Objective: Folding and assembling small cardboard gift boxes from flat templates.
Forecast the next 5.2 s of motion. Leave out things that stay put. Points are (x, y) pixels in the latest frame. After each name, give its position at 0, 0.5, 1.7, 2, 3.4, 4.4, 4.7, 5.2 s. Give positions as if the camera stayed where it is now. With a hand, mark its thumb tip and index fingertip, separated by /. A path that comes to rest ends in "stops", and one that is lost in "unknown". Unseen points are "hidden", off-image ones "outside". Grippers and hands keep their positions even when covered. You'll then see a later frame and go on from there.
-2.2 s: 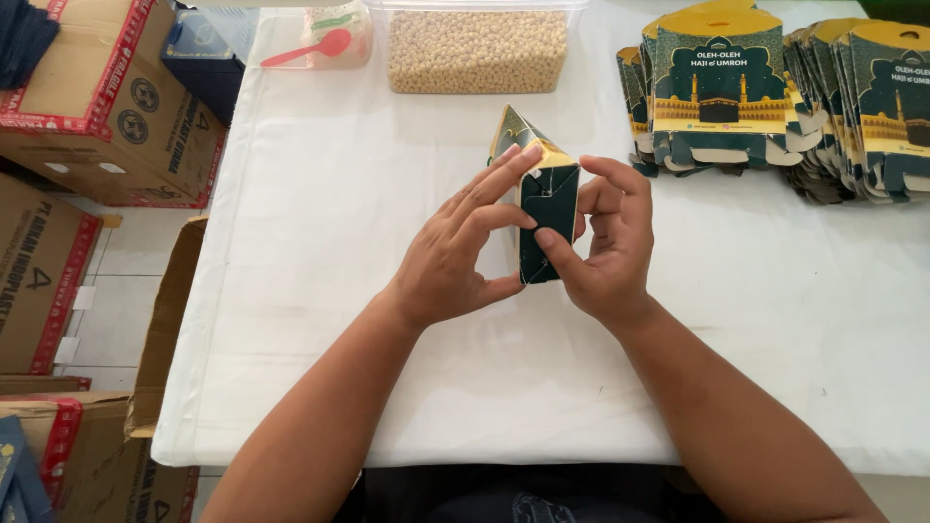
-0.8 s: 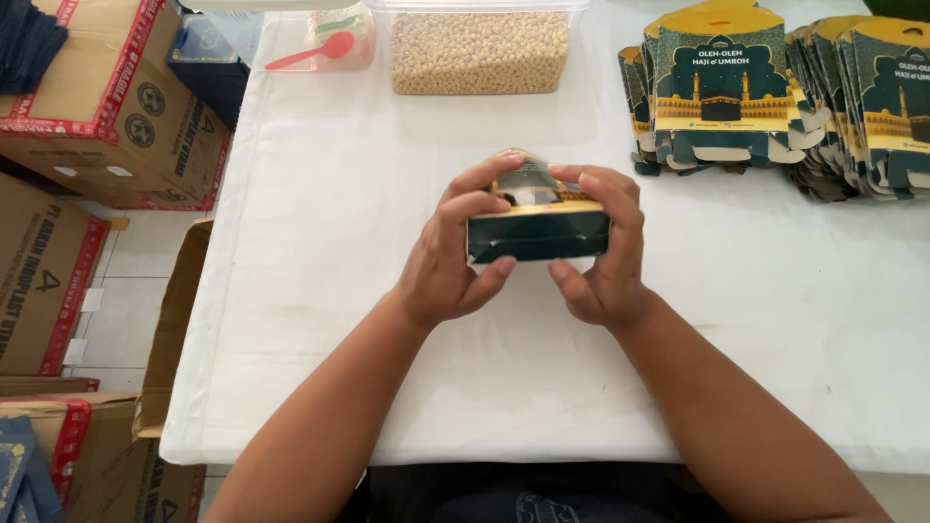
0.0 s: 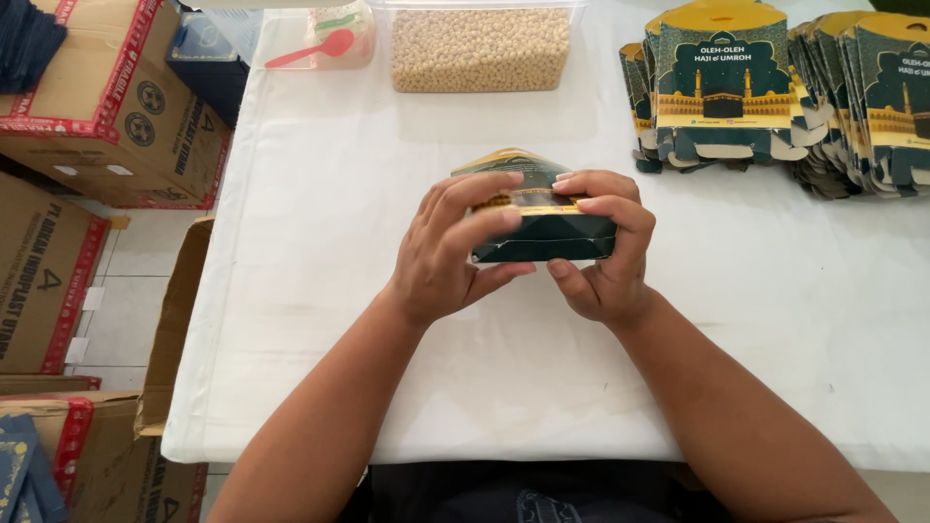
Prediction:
green and gold cardboard gift box: (535, 212) (538, 207) (520, 191) (504, 196) (511, 229) (505, 210) (507, 220) (512, 225)
left hand: (537, 272)/(515, 214) (538, 253)/(530, 216) (550, 258)/(494, 166) (534, 249)/(495, 187) (504, 261)/(512, 158) (477, 194)/(458, 145) (501, 228)/(467, 227) (500, 217)/(469, 211)
right hand: (546, 261)/(586, 208) (552, 250)/(590, 202) (561, 221)/(578, 147) (563, 223)/(566, 151) (570, 228)/(577, 221) (547, 220)/(572, 184) (542, 227)/(567, 200) (559, 229)/(533, 206)

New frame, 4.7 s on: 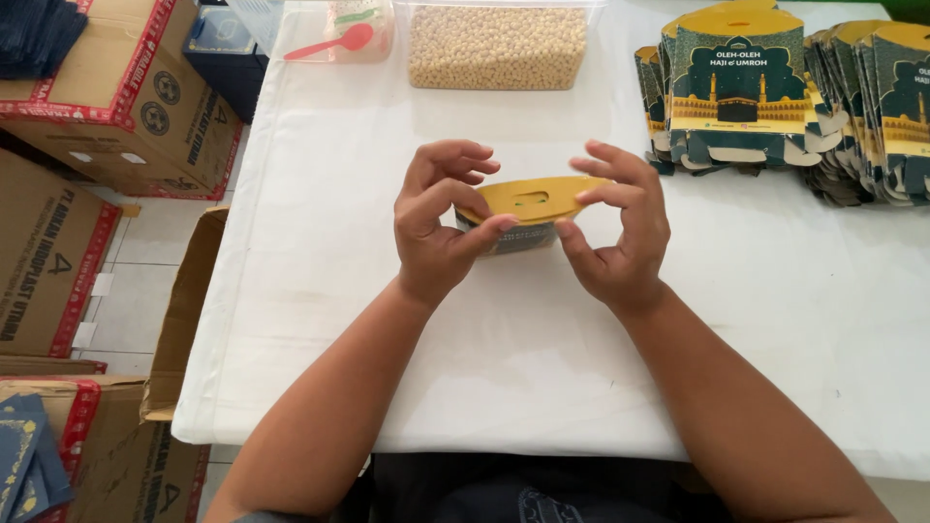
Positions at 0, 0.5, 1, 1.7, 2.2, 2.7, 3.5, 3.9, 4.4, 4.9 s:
green and gold cardboard gift box: (523, 212) (528, 217) (536, 223) (508, 162) (489, 170) (156, 208) hidden hidden hidden hidden
green and gold cardboard gift box: (738, 84) (738, 84) (738, 84) (738, 84) (738, 84) (738, 84) (738, 84) (739, 81) (738, 74) (561, 196)
left hand: (518, 219)/(484, 218) (517, 209)/(487, 202) (514, 240)/(506, 132) (501, 187)/(464, 134) (475, 234)/(428, 142) (88, 246)/(85, 232) (376, 168)/(357, 131) (534, 233)/(525, 192) (532, 227)/(524, 194) (416, 148)/(502, 182)
right hand: (558, 220)/(584, 194) (575, 222)/(549, 200) (586, 231)/(523, 195) (550, 180)/(544, 171) (553, 196)/(546, 190) (536, 212)/(528, 209) (525, 209)/(531, 195) (692, 80)/(728, 84) (687, 103)/(747, 58) (592, 168)/(609, 176)

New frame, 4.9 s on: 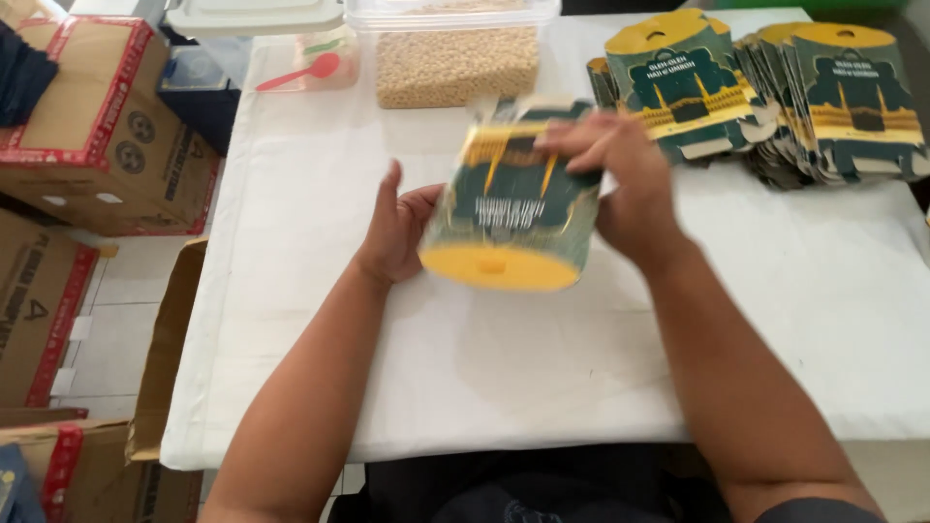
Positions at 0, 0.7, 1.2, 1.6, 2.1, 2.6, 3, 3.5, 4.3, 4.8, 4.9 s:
green and gold cardboard gift box: (516, 196) (527, 172) (527, 174) (528, 172) (512, 171) (529, 196) (522, 200) (501, 188) (512, 170) (525, 181) (525, 181)
left hand: (389, 167)/(473, 193) (492, 211)/(475, 191) (495, 220)/(472, 188) (517, 232)/(481, 187) (525, 241)/(453, 151) (516, 253)/(508, 218) (487, 237)/(511, 206) (454, 195)/(476, 159) (520, 257)/(532, 214) (526, 253)/(526, 218) (524, 256)/(524, 222)
right hand: (549, 172)/(566, 178) (566, 187)/(566, 165) (561, 197)/(560, 149) (563, 204)/(560, 169) (535, 218)/(600, 126) (556, 228)/(553, 190) (539, 232)/(523, 210) (577, 218)/(559, 182) (546, 254)/(543, 221) (545, 248)/(557, 225) (543, 245)/(547, 230)

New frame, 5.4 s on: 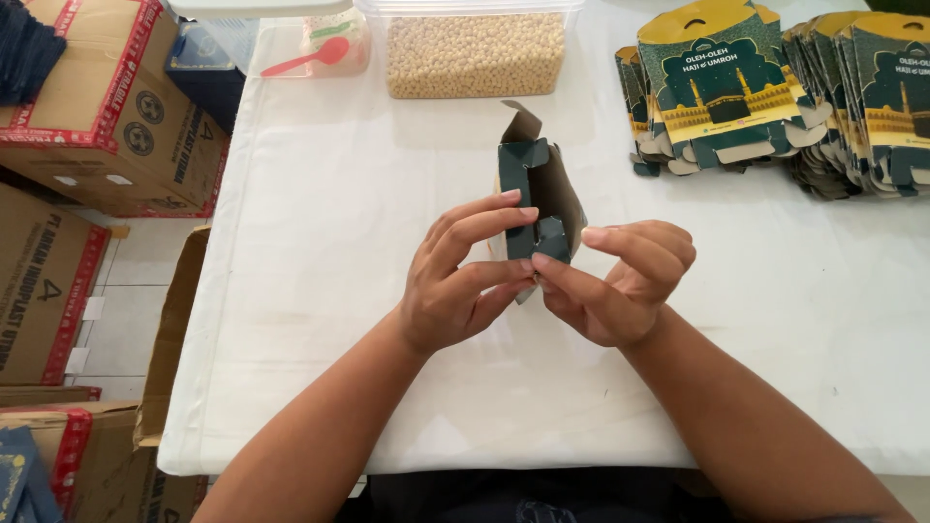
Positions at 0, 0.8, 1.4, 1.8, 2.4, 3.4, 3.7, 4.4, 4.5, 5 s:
green and gold cardboard gift box: (538, 203) (549, 210) (549, 197) (531, 194) (520, 192) (550, 200) (540, 189) (537, 189) (540, 191) (548, 199)
left hand: (537, 281)/(539, 268) (506, 248)/(490, 179) (544, 276)/(551, 240) (524, 266)/(523, 237) (525, 269)/(522, 262) (511, 222)/(508, 195) (500, 213)/(491, 180) (505, 217)/(506, 183) (508, 220)/(511, 188) (530, 246)/(531, 199)
right hand: (547, 274)/(548, 263) (571, 235)/(591, 207) (545, 282)/(552, 228) (542, 274)/(550, 251) (532, 273)/(527, 254) (600, 208)/(669, 192) (609, 199)/(620, 188) (583, 187)/(587, 183) (578, 193)/(575, 186) (541, 214)/(541, 197)

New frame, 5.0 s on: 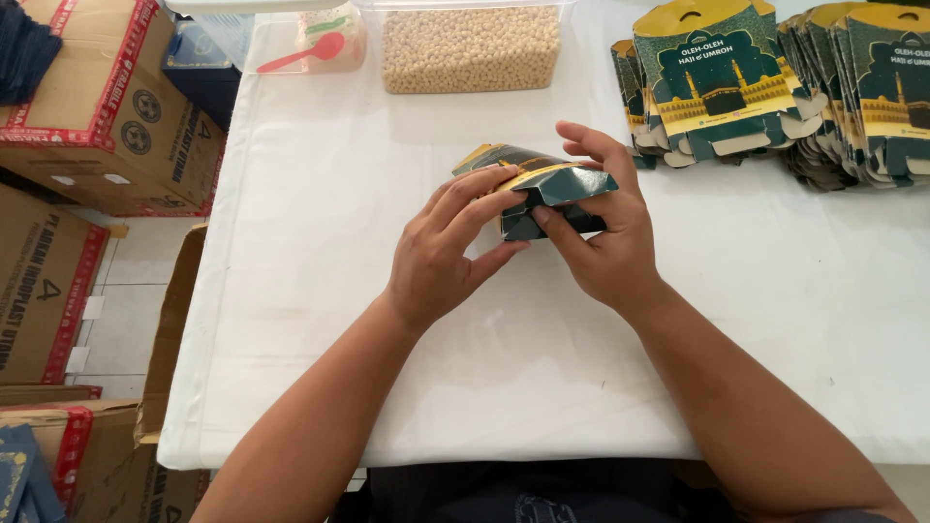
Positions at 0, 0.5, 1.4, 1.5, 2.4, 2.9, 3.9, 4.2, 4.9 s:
green and gold cardboard gift box: (542, 192) (532, 190) (507, 191) (507, 192) (493, 199) (509, 190) (520, 215) (526, 203) (529, 201)
left hand: (525, 239)/(525, 192) (518, 232)/(516, 195) (512, 233)/(521, 213) (514, 234)/(522, 214) (502, 221)/(494, 205) (487, 214)/(466, 177) (542, 297)/(504, 203) (550, 287)/(527, 240) (546, 280)/(511, 222)
right hand: (536, 207)/(535, 190) (545, 209)/(531, 196) (527, 223)/(530, 207) (528, 224)/(529, 210) (520, 238)/(520, 201) (551, 217)/(567, 177) (572, 291)/(541, 228) (573, 270)/(571, 197) (541, 224)/(554, 162)

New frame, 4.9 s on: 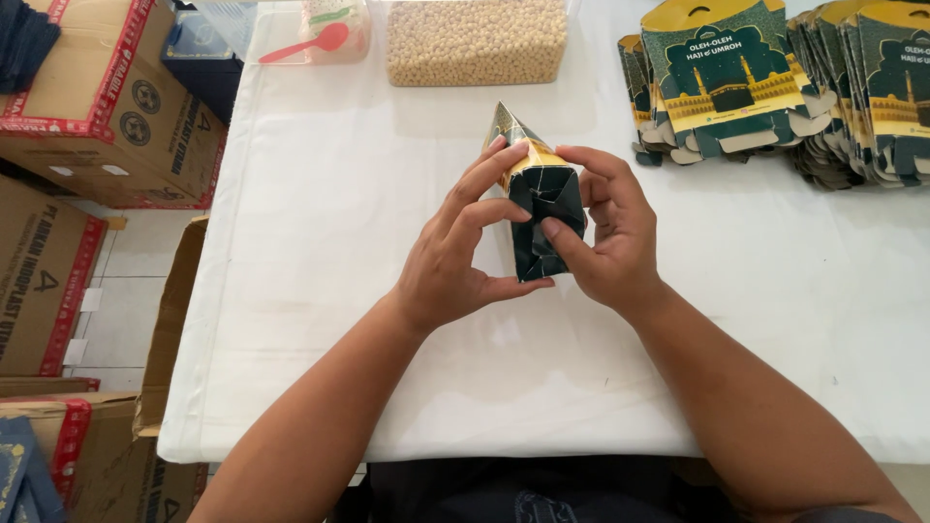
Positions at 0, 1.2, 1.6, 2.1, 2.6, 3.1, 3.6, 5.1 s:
green and gold cardboard gift box: (538, 196) (535, 207) (528, 210) (532, 200) (528, 117) (522, 178) (496, 183) (515, 216)
left hand: (554, 275)/(520, 217) (511, 242)/(501, 190) (532, 267)/(513, 200) (529, 239)/(518, 178) (463, 162)/(460, 148) (506, 212)/(420, 114) (519, 225)/(438, 120) (482, 210)/(464, 146)
right hand: (549, 219)/(563, 156) (539, 244)/(577, 159) (533, 257)/(560, 198) (535, 240)/(566, 186) (557, 169)/(590, 124) (556, 179)/(592, 130) (578, 171)/(566, 148) (565, 210)/(569, 168)

